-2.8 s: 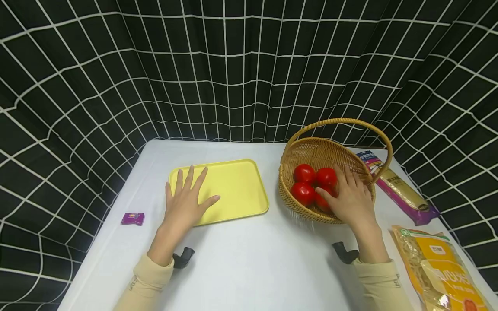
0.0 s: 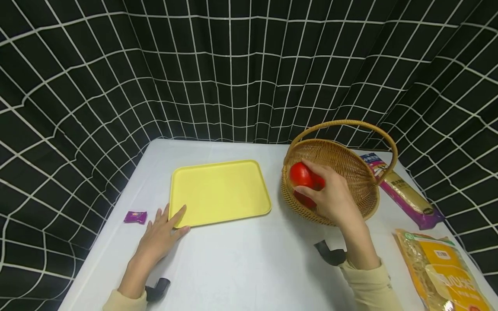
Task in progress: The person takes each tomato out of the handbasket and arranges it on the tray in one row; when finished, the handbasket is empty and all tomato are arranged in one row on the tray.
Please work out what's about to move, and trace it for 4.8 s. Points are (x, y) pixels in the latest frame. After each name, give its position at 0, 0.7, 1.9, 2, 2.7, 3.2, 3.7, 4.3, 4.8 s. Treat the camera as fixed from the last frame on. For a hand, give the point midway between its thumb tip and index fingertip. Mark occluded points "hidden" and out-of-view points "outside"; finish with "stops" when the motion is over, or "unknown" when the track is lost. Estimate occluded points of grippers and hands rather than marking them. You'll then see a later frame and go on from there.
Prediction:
red tomato: (301, 175) (217, 180) (185, 188) stops
right hand: (303, 174) (219, 178) (187, 185) (189, 184) (244, 164) (301, 176) (311, 185) (309, 190) (309, 193)

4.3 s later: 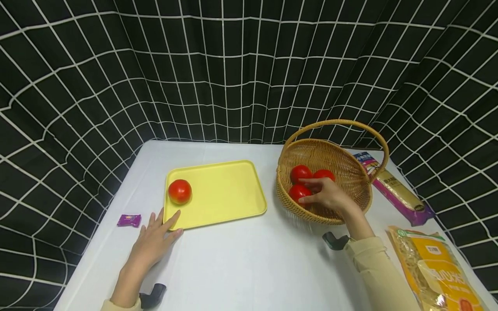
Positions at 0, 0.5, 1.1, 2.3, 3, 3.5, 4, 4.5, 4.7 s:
red tomato: (300, 195) (300, 196) (302, 191) (239, 170) (210, 181) (206, 185) stops
right hand: (304, 190) (304, 192) (307, 185) (243, 168) (211, 180) (205, 185) (204, 184) (208, 181) (214, 177)

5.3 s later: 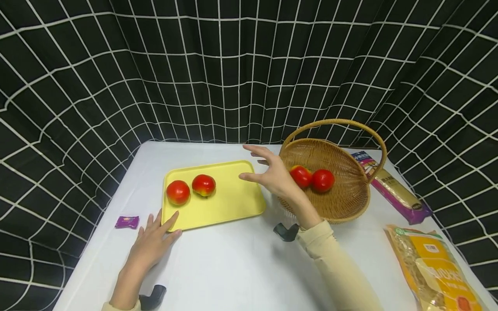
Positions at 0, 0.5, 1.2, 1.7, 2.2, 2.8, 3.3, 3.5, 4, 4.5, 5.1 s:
red tomato: (300, 177) (300, 177) (300, 177) (300, 177) (299, 176) (300, 169) (299, 162) (297, 165) (276, 169) (248, 166) (231, 175)
right hand: (246, 162) (297, 163) (305, 155) (302, 170) (302, 175) (301, 168) (299, 162) (297, 165) (277, 168) (249, 165) (233, 172)

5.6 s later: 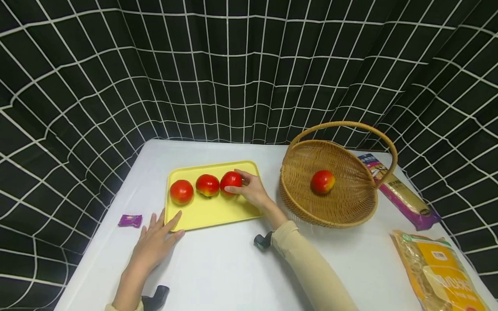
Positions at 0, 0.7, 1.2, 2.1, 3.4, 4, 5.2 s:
right hand: (235, 178) (234, 176) (237, 176) (268, 163) (329, 164) (324, 165) (325, 178)

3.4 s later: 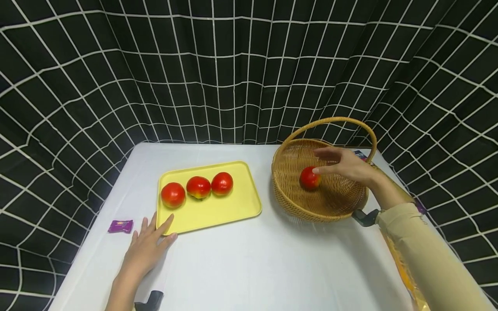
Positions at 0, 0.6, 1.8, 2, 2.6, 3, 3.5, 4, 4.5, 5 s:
red tomato: (310, 178) (310, 178) (311, 177) (310, 176) (301, 169) (299, 169) (285, 181) (259, 177) (246, 181) (247, 182)
right hand: (318, 162) (314, 163) (315, 176) (315, 173) (304, 166) (300, 168) (288, 179) (264, 176) (252, 179) (253, 179)

